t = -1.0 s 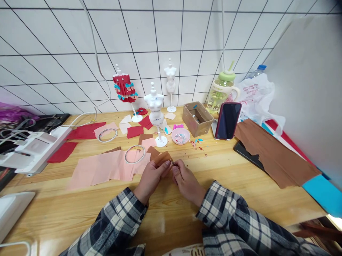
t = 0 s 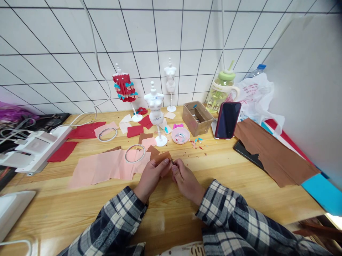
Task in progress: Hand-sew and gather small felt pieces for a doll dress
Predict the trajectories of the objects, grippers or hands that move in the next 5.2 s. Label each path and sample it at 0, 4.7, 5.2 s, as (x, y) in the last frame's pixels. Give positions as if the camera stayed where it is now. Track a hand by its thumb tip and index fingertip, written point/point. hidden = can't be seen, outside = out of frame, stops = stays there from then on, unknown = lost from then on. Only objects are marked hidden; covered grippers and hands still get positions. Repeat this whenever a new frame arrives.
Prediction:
black thread snips: (174, 163) (175, 163) (180, 156)
right hand: (172, 166)/(172, 170) (173, 165)/(173, 169) (179, 160)/(178, 165)

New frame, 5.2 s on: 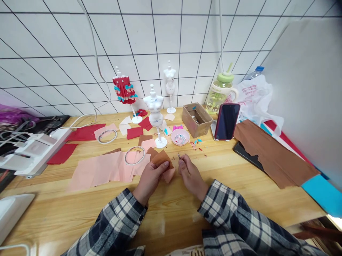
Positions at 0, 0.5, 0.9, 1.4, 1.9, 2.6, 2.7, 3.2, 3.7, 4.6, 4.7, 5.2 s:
brown and pink fabric strip: (165, 164) (166, 166) (165, 164) (166, 164) (166, 165) (163, 184) (154, 171) (146, 175) (158, 172) (172, 177) (176, 169) (171, 177)
black thread snips: (180, 158) (174, 164) (174, 164) (174, 164) (174, 164) (189, 154) (189, 154) (192, 146) (197, 146) (191, 153) (190, 154) (187, 158)
left hand: (169, 163)/(171, 156) (167, 160)/(170, 158) (170, 163)/(173, 157) (171, 164)/(172, 158) (171, 165)/(172, 158) (169, 170)/(170, 171) (160, 163)/(160, 165) (150, 163)/(153, 160) (164, 173)/(165, 159) (177, 187)/(177, 174) (177, 185)/(178, 176) (170, 181)/(175, 177)
right hand: (179, 161)/(178, 166) (176, 166)/(176, 175) (174, 166)/(173, 173) (173, 167)/(172, 173) (173, 166)/(173, 172) (187, 156)/(189, 154) (188, 156)/(189, 156) (190, 151)/(188, 146) (195, 149)/(193, 150) (176, 160)/(177, 159) (180, 151)/(181, 151) (181, 190)/(177, 192)

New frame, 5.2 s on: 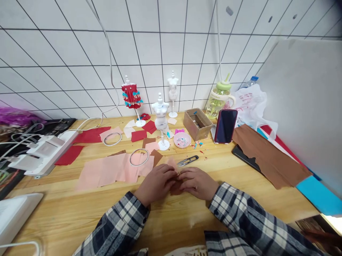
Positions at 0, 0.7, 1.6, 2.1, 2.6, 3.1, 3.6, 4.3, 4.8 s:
brown and pink fabric strip: (174, 178) (170, 165) (171, 167) stops
left hand: (174, 181)/(178, 178) (177, 187)/(176, 185) (176, 187)/(176, 186) (175, 187)/(175, 188) (174, 186)/(176, 185) (174, 185)/(176, 185) (174, 185)/(177, 184) stops
right hand: (184, 190)/(180, 192) (180, 182)/(178, 180) (179, 187)/(180, 185) (179, 187)/(178, 187) (179, 184)/(180, 185) (179, 182)/(179, 184) (179, 182)/(179, 183) (179, 182)/(177, 182) (179, 182)/(176, 180)

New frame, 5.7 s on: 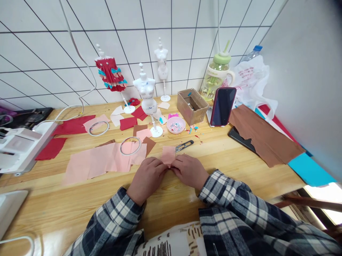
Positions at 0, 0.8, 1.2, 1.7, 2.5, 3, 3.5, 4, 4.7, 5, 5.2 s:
brown and pink fabric strip: (168, 156) (166, 159) (167, 159) (169, 160) (169, 161) (168, 161) (168, 163) (170, 165) stops
right hand: (172, 168)/(173, 169) (171, 168)/(172, 167) (172, 168)/(172, 167) (171, 166)/(169, 164) (172, 166)/(171, 161) (172, 165)/(172, 165) stops

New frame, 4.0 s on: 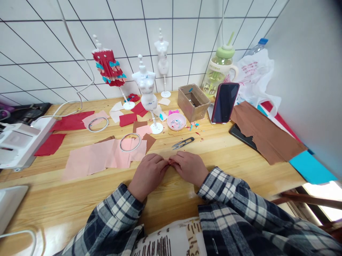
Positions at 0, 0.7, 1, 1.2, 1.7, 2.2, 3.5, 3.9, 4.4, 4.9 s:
left hand: (169, 165)/(169, 165) (169, 165)/(167, 167) (168, 165)/(167, 167) (168, 165)/(168, 166) (169, 168)/(167, 152) (167, 163)/(168, 165) (167, 165)/(168, 166) (167, 163)/(168, 158) (164, 157)/(166, 161) (166, 160)/(164, 163)
right hand: (172, 162)/(173, 163) (172, 162)/(174, 163) (173, 163)/(174, 163) (174, 162)/(174, 163) (175, 159)/(175, 160) (173, 163)/(173, 163) (171, 167)/(166, 164) (173, 163)/(171, 163) (175, 162)/(171, 162) (173, 167)/(167, 169)

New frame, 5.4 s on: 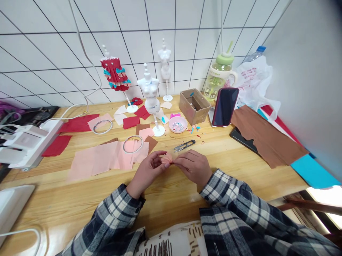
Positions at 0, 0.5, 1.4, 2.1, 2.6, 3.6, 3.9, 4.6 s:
thin white tape roll: (133, 144) (133, 144) (133, 144) (133, 144) (133, 149) (157, 151) stops
left hand: (170, 163)/(167, 154) (168, 159)/(169, 158) (170, 166)/(165, 149) (132, 156)/(132, 152) (132, 157)/(132, 157) (164, 162)/(168, 154) stops
right hand: (177, 164)/(172, 163) (177, 162)/(173, 162) (176, 161)/(174, 160) (174, 166)/(172, 160) (177, 160)/(174, 156) (166, 157)/(164, 150) (166, 158)/(166, 150) (166, 157)/(168, 153)

